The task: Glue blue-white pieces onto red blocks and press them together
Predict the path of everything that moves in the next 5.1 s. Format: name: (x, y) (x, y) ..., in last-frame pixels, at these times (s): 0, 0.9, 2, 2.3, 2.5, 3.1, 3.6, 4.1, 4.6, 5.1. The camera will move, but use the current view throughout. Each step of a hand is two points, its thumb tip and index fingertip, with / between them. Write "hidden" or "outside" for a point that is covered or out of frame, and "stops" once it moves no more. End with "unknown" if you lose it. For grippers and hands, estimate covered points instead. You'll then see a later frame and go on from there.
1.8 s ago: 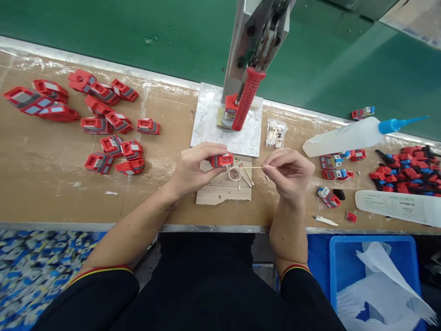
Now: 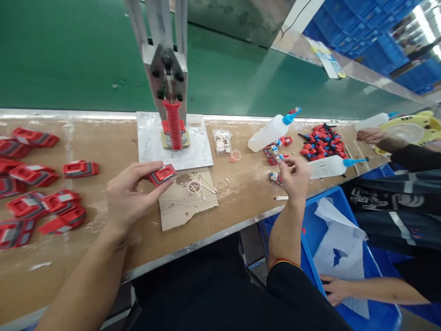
red block with grey stripe: (163, 174) (174, 222) (181, 232) (183, 239) (182, 243) (152, 208) (173, 177) (86, 134) (105, 141) (110, 141)
blue-white piece: (274, 176) (261, 193) (207, 237) (199, 241) (196, 245) (155, 232) (173, 199) (102, 147) (112, 151) (117, 151)
press lever with red handle: (174, 125) (174, 125) (174, 125) (174, 125) (174, 125) (174, 125) (174, 125) (174, 125) hidden outside
assembled red and blue-white toy: (167, 131) (167, 131) (167, 131) (167, 131) (167, 131) (167, 131) (167, 131) (167, 131) (167, 131) (183, 182)
left hand: (173, 180)/(163, 164) (188, 232)/(182, 207) (183, 246)/(179, 219) (194, 245)/(184, 233) (194, 251)/(187, 231) (182, 234)/(176, 181) (188, 214)/(183, 174) (109, 146)/(91, 130) (127, 150)/(111, 132) (132, 150)/(115, 132)
right hand: (281, 159)/(281, 161) (265, 195)/(259, 188) (207, 237)/(204, 225) (199, 240)/(195, 230) (196, 249)/(194, 234) (168, 227)/(155, 189) (178, 201)/(172, 163) (172, 162)/(172, 153) unknown

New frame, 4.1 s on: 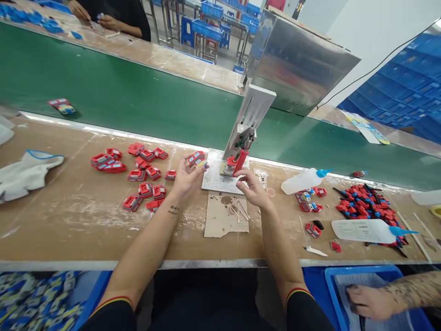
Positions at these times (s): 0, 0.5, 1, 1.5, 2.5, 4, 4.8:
red block with grey stripe: (196, 158) (199, 163) (200, 163) (199, 162) (206, 162) (232, 162) (233, 163)
blue-white piece: (201, 166) (202, 169) (202, 170) (202, 169) (208, 171) hidden hidden
press lever with red handle: (240, 162) (275, 83) (275, 89) (275, 89) (275, 89) (250, 165) (242, 163)
assembled red and blue-white toy: (230, 165) (230, 165) (227, 202) (226, 196) (260, 152) (278, 157) (278, 157)
left hand: (205, 167)/(195, 156) (209, 170)/(202, 159) (210, 171)/(202, 159) (208, 171)/(201, 158) (214, 172)/(206, 157) (234, 170)/(232, 153) (234, 172)/(233, 160)
right hand: (234, 184)/(232, 178) (276, 118)/(285, 72) (229, 194)/(229, 191) (228, 204)/(228, 194) (259, 153)/(260, 145) (253, 162)/(258, 166) (233, 173)/(245, 184)

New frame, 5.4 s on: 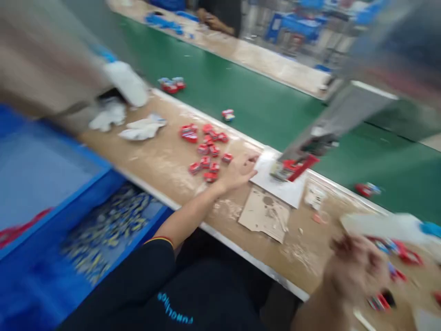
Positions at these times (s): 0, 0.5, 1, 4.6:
left hand: (256, 172)/(259, 158) (106, 245)/(107, 240) (119, 219)/(100, 214) (114, 219)/(117, 221)
right hand: (360, 249)/(355, 253) (197, 276)/(194, 286) (167, 274)/(167, 282) (115, 216)/(121, 217)

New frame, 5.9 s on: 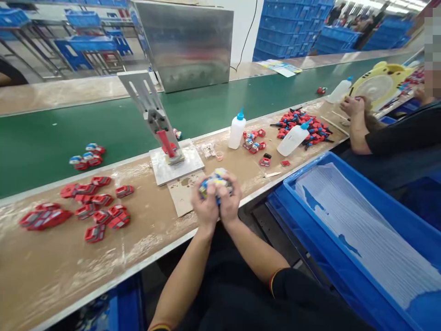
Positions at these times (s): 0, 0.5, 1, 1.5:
handful of blue-white pieces: (216, 186) (242, 160) (236, 161) hidden
left hand: (208, 184)/(208, 181) (242, 156)/(241, 155) (253, 173)/(247, 161) outside
right hand: (219, 185)/(220, 179) (249, 155)/(246, 155) unknown

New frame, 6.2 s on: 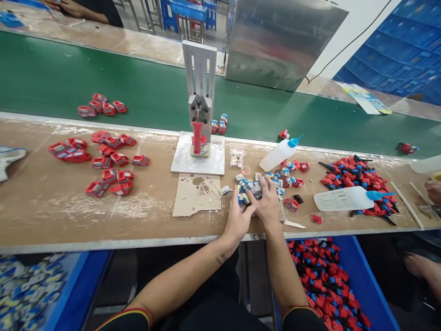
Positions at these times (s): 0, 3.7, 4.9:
bunch of red blocks: (102, 106) hidden (128, 157)
right hand: (248, 189)/(255, 177) (245, 199)/(246, 201) (206, 184)/(206, 187)

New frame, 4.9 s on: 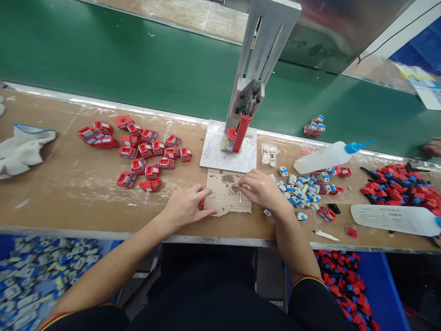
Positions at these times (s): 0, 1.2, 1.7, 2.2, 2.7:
red block with grey stripe: (201, 201) (211, 174) (205, 170) (207, 170) (211, 173)
left hand: (213, 206)/(210, 196) (219, 179)/(212, 172) (215, 172)/(207, 168) (221, 179)/(215, 164) (222, 183)/(212, 168)

